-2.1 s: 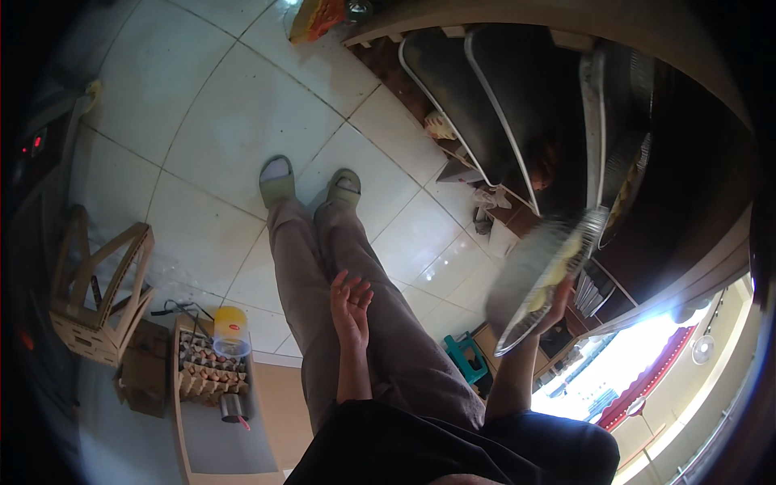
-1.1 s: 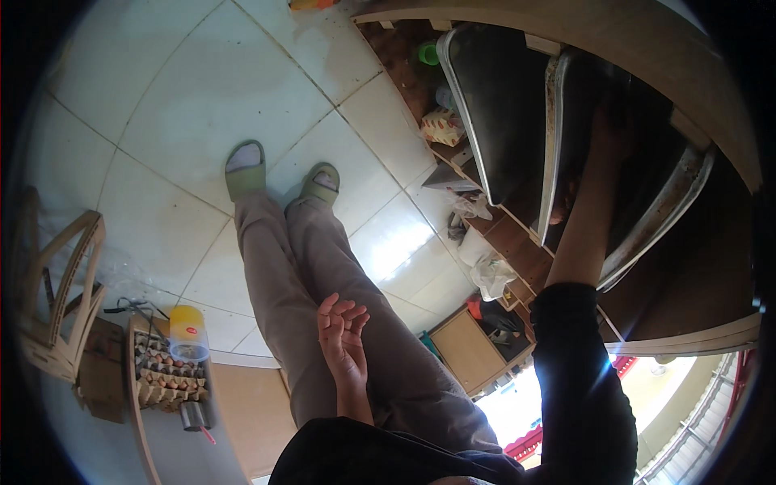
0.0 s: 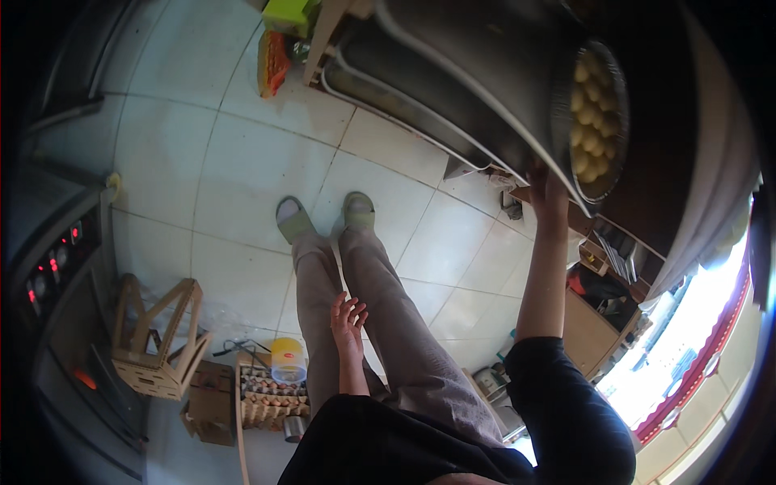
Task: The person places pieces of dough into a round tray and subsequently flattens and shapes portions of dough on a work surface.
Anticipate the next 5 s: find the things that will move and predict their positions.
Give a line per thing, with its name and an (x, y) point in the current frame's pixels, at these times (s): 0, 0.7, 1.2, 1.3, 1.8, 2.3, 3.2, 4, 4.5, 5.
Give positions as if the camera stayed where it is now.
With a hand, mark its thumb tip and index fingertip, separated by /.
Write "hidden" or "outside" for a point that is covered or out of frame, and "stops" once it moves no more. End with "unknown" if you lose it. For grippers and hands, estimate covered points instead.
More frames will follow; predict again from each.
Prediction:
brown piece of bread: hidden (505, 281) (519, 331) (510, 328) (513, 276) (506, 202) hidden hidden hidden hidden
left hand: (345, 305)/(343, 292) (341, 291)/(341, 290) (366, 310)/(364, 306) (381, 309)/(380, 299) (394, 335)/(400, 319) (387, 260)/(379, 251) (348, 243)/(342, 238) unknown
right hand: (534, 163)/(538, 152) (502, 289)/(492, 284) (520, 337)/(506, 332) (513, 334)/(498, 328) (513, 281)/(497, 279) (507, 197)/(493, 196) (393, 286)/(393, 286) unknown

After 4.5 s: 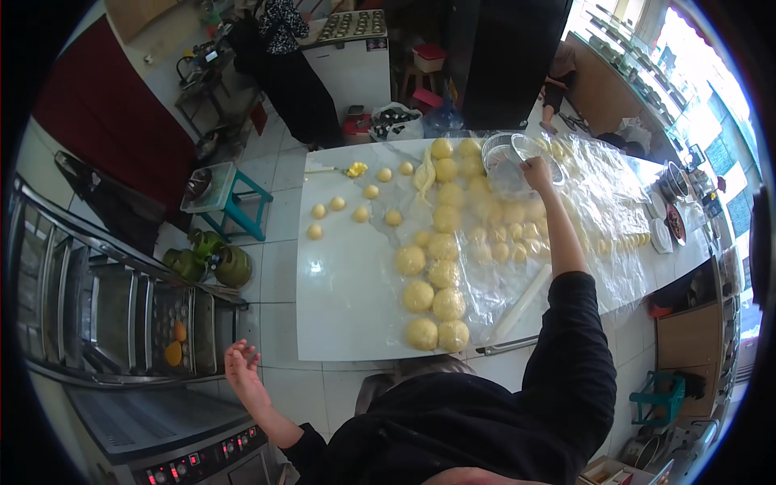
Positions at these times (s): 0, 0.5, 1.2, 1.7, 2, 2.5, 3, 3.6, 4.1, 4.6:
round foil tray: (512, 167) (412, 196) (323, 300) (322, 295) (321, 295) (317, 292) (322, 295) (326, 298) stops
small dough ball: (393, 217) (393, 217) (404, 207) (332, 302) stops
small dough ball: (361, 213) (361, 213) (361, 213) (361, 213) (372, 213) (318, 308) (317, 307) (317, 310) hidden hidden
small dough ball: (315, 232) (315, 232) (315, 232) (315, 232) (315, 232) (315, 232) (323, 229) (323, 293) stops
small dough ball: (319, 211) (319, 211) (319, 211) (319, 211) (319, 211) (319, 211) (319, 211) (319, 211) (319, 227) (326, 278)
left hand: (234, 349)/(237, 343) (283, 296)/(295, 277) (310, 314)/(302, 304) (310, 308)/(301, 293) (311, 307)/(302, 293) (304, 304)/(299, 291) (325, 311)/(316, 297) (324, 316)/(314, 299) (324, 295)/(317, 286) (323, 296)/(317, 286)
right hand: (519, 164)/(526, 165) (446, 236)/(442, 229) (400, 216)/(399, 202) (338, 306)/(332, 289) (368, 220)/(367, 201) (324, 314)/(316, 298) (324, 238)/(314, 221) (318, 273)/(309, 261) (327, 233)/(316, 219) (333, 259)/(325, 245)

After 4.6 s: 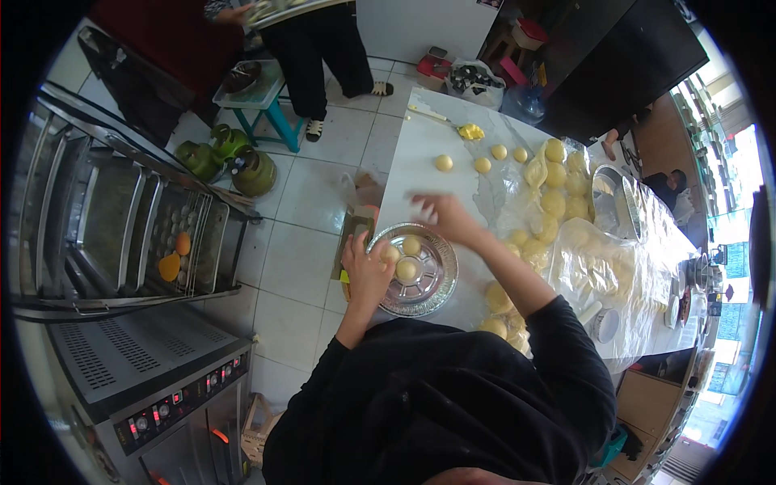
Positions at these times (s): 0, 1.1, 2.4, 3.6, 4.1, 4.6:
small dough ball: (444, 162) (444, 162) (444, 162) (444, 162) (444, 162) (433, 250)
small dough ball: (481, 165) (483, 165) (431, 277) hidden hidden (434, 278)
small dough ball: (498, 152) (498, 152) (452, 218) hidden (412, 288) (418, 288)
small dough ball: (520, 154) (520, 154) (520, 154) (520, 154) (520, 154) (396, 278)
left hand: (390, 256)/(387, 242) (400, 251)/(397, 240) (349, 272)/(361, 259) (342, 266)/(356, 251) (384, 268)/(385, 258) (372, 269)/(366, 260)
right hand: (420, 221)/(415, 201) (477, 166)/(480, 151) (461, 225)/(453, 208) (420, 274)/(409, 256) (410, 282)/(407, 271) (446, 281)/(463, 260)

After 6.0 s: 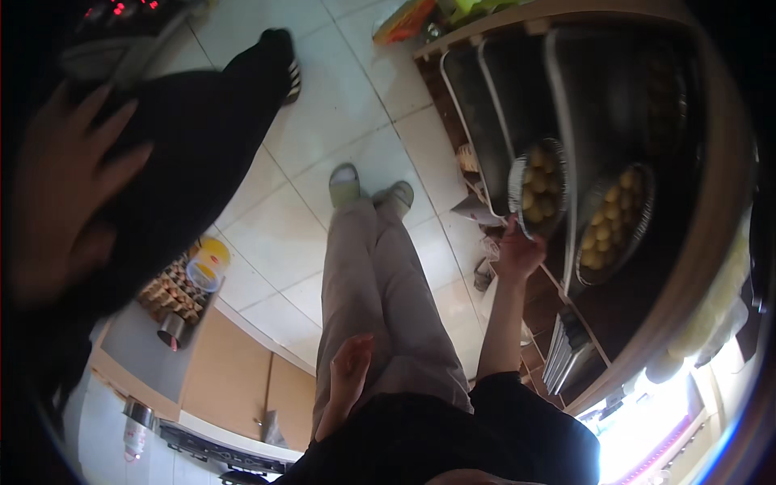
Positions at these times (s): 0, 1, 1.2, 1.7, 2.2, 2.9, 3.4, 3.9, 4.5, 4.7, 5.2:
round foil tray: (538, 190) (590, 148) (602, 109) (629, 120) hidden hidden hidden hidden hidden hidden hidden
white rolling pin: (620, 393) (620, 393) (620, 393) (620, 393) (620, 393) (620, 393) (620, 393) (614, 411) hidden hidden hidden
left hand: (367, 349)/(370, 335) (354, 354)/(349, 356) (360, 351)/(354, 353) (342, 352)/(336, 352) (313, 341)/(311, 337) (278, 318)/(274, 320) (124, 388)/(111, 389) unknown
right hand: (537, 233)/(542, 206) (581, 193)/(577, 185) (600, 150)/(598, 141) (625, 144)/(626, 136) (637, 158)/(645, 157) (516, 160)/(548, 156) (666, 379)/(678, 382) (599, 406)/(609, 396) (622, 330)/(624, 327) (651, 324)/(648, 320) (652, 308)/(654, 304)

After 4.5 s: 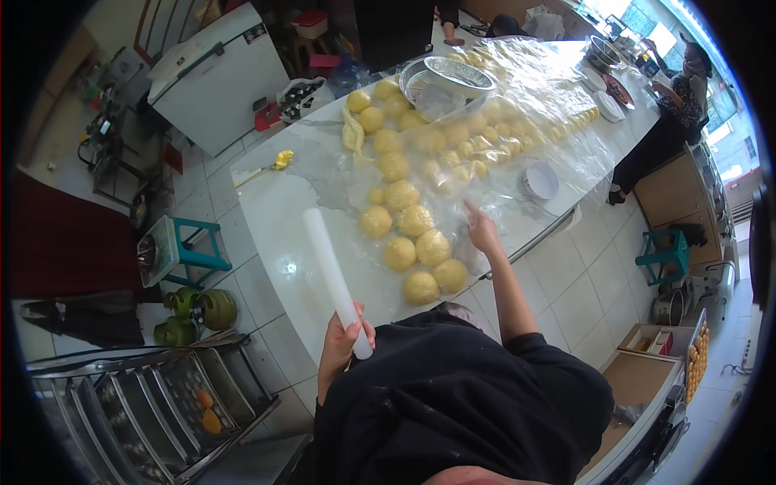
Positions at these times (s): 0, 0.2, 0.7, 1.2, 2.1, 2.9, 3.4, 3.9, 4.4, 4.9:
white rolling pin: (337, 283) (295, 280) (256, 303) (242, 301) (308, 287) (298, 337) (259, 328) (243, 319) (245, 312) (263, 298)
yellow dough portion: hidden hidden hidden (481, 189) (323, 294) (328, 293) (278, 224) stops
left hand: (361, 315)/(363, 312) (331, 307)/(327, 302) (293, 310)/(288, 310) (277, 316)/(274, 315) (301, 282)/(276, 265) (289, 359)/(281, 351) (267, 354)/(253, 352) (263, 340)/(250, 339) (270, 329)/(256, 328) (285, 318)/(274, 318)
right hand: (468, 216)/(468, 209) (454, 189)/(458, 184) (446, 191)/(448, 180) (468, 203)/(469, 177) (317, 260)/(313, 228) (328, 285)/(319, 283) (287, 236)/(277, 209) (510, 191)/(511, 192) (466, 180)/(473, 168) (359, 273)/(345, 240)

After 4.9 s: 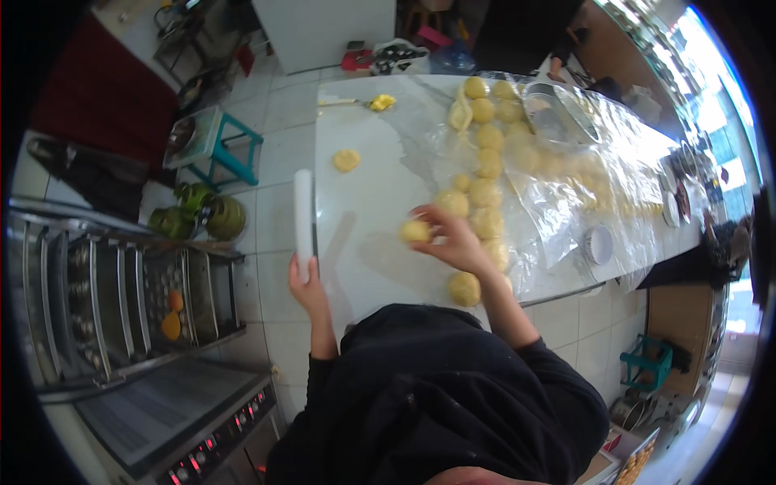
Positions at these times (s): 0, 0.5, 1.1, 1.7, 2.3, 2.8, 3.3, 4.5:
white rolling pin: (303, 226) (380, 264) (376, 266) (307, 259) (270, 222) (268, 213) (263, 222) (370, 238)
yellow dough portion: (416, 232) (380, 250) (377, 243) (387, 128) (377, 148) stops
yellow dough portion: hidden hidden hidden hidden hidden hidden (564, 217) (372, 249)
left hand: (312, 256)/(298, 251) (363, 271)/(354, 247) (358, 277)/(354, 261) (285, 288)/(275, 277) (291, 246)/(278, 237) (296, 241)/(290, 231) (288, 249)/(282, 240) (353, 234)/(336, 207)
right hand: (419, 245)/(421, 208) (403, 264)/(400, 228) (389, 241)/(386, 213) (385, 159)/(380, 137) (490, 159)/(471, 143) (545, 218)/(558, 203) (562, 215)/(568, 204) (382, 235)/(385, 198)

